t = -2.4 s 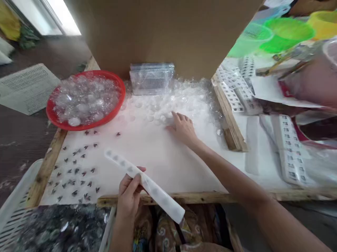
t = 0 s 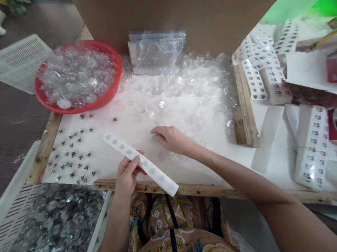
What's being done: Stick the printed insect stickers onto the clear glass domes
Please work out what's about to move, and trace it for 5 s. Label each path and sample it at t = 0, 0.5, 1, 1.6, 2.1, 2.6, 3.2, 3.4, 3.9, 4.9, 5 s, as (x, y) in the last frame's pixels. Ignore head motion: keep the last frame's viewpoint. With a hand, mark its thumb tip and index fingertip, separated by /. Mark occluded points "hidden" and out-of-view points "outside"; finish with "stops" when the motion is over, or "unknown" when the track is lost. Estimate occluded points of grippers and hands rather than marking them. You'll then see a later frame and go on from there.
right hand: (156, 136)/(151, 135) (160, 148)/(159, 143) (156, 149)/(150, 149) (166, 152)/(162, 147) (183, 144)/(177, 139) (190, 139)/(184, 136) (176, 146)/(174, 142) (173, 145)/(170, 144) (170, 135)/(165, 130) (168, 132)/(166, 136) (167, 130)/(161, 133)

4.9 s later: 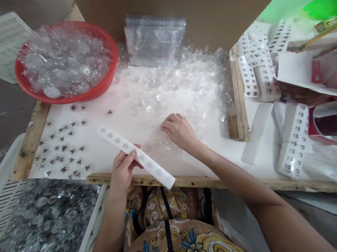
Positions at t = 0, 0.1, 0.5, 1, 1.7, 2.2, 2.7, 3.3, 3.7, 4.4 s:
white strip of insect stickers: (137, 154) (136, 154) (136, 154) (134, 162) (161, 184) (170, 182) (169, 180) stops
left hand: (135, 151)/(139, 147) (136, 151)/(139, 147) (135, 151)/(139, 147) (133, 159)/(134, 152) (160, 181)/(158, 172) (171, 179)/(170, 172) (171, 178)/(169, 171) (167, 177)/(167, 171) stops
right hand: (164, 125)/(162, 130) (163, 124)/(158, 126) (165, 140)/(158, 134) (186, 142)/(181, 138) (194, 149)/(190, 142) (206, 148)/(198, 143) (210, 146)/(209, 150) (200, 143)/(190, 139) (204, 152)/(195, 149) (206, 155)/(203, 150)

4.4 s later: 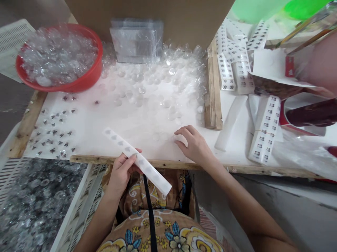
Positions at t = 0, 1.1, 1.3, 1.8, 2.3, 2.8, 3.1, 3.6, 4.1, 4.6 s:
white strip of insect stickers: (137, 158) (137, 160) (135, 157) (130, 156) (133, 143) (134, 143) (133, 145) (123, 142) (98, 150) (65, 142)
translucent cover film strip: hidden hidden hidden hidden (138, 112) (250, 107) (231, 118) (225, 126) stops
left hand: (135, 155)/(140, 152) (135, 155)/(139, 153) (134, 158)/(139, 156) (130, 158)/(133, 152) (142, 148)/(141, 144) (141, 147)/(142, 143) (140, 149)/(141, 144) (133, 144)/(133, 139) (115, 146)/(114, 143) (87, 136)/(86, 135)
right hand: (177, 140)/(174, 136) (160, 139)/(156, 141) (160, 142)/(157, 141) (139, 162)/(140, 157) (164, 134)/(165, 139) (258, 121)/(257, 121) (235, 120)/(239, 118) (209, 124)/(212, 119) (147, 140)/(145, 137) (122, 112)/(125, 114)

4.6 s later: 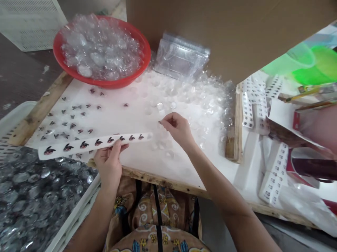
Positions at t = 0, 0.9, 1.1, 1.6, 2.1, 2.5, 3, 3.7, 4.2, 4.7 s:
white strip of insect stickers: (97, 143) (109, 137) (109, 137) (93, 140) (98, 137) (106, 136) (107, 137) (111, 136) (123, 135) (125, 137)
small insect sticker: (160, 122) (151, 123) stops
small insect sticker: hidden hidden hidden (158, 127) (151, 147) stops
small insect sticker: hidden hidden hidden hidden hidden hidden (137, 138) (160, 125) (158, 125) (156, 124)
left hand: (122, 141)/(119, 139) (127, 141)/(127, 137) (127, 140)/(127, 138) (111, 138)/(108, 136) (112, 136)/(110, 136) (120, 137)/(118, 136) (127, 138)/(127, 138) (127, 138)/(127, 137) (130, 139)/(135, 143) (131, 139)/(138, 142)
right hand: (161, 124)/(163, 126) (153, 124)/(151, 121) (147, 133)/(145, 131) (160, 128)/(162, 131) (155, 146)/(155, 147) (165, 133)/(159, 129) (145, 135)/(144, 138) (164, 126)/(163, 128) (141, 137)/(140, 136) (140, 139)/(139, 142)

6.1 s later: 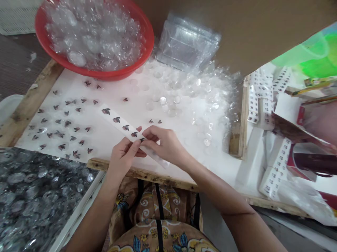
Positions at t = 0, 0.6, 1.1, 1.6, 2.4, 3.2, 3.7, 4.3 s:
white strip of insect stickers: (135, 136) (138, 141) (141, 147) (139, 146) (142, 143) (157, 153) (157, 152) (158, 158)
small insect sticker: (142, 140) (160, 139) (172, 139) (167, 137) hidden hidden hidden hidden
left hand: (139, 140)/(141, 132) (139, 142)/(140, 147) (138, 145)/(142, 147) (138, 145)/(142, 147) (140, 144)/(141, 143) (147, 150)/(149, 153) (150, 149)/(150, 151) (156, 157)/(152, 155)
right hand: (145, 140)/(144, 138) (159, 141)/(160, 145) (175, 138)/(176, 139) (170, 135)/(168, 129) (145, 145)/(145, 141) (166, 159)/(160, 159) (166, 153)/(161, 154) (166, 157)/(163, 158)

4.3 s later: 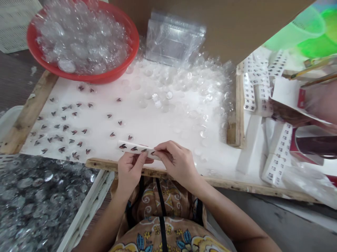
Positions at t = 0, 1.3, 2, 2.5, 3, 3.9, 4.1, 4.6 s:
white strip of insect stickers: (151, 153) (158, 170) (158, 161) (162, 165) (163, 164) (159, 161) (162, 164) (163, 165)
small insect sticker: (154, 153) (165, 147) (164, 146) stops
small insect sticker: hidden hidden (151, 150) (182, 140) (176, 146) (174, 143) stops
left hand: (147, 152)/(146, 150) (143, 161)/(142, 158) (146, 149)/(148, 154) (144, 150)/(145, 159) (145, 150)/(146, 159) (154, 154)/(152, 154) (154, 155)/(153, 157) (155, 156)/(153, 157)
right hand: (158, 151)/(155, 152) (169, 145)/(168, 146) (155, 150)/(153, 150) (184, 140)/(187, 143) (178, 146)/(180, 148) (164, 142)/(162, 145) (188, 131)/(190, 134) (186, 134)/(185, 135)

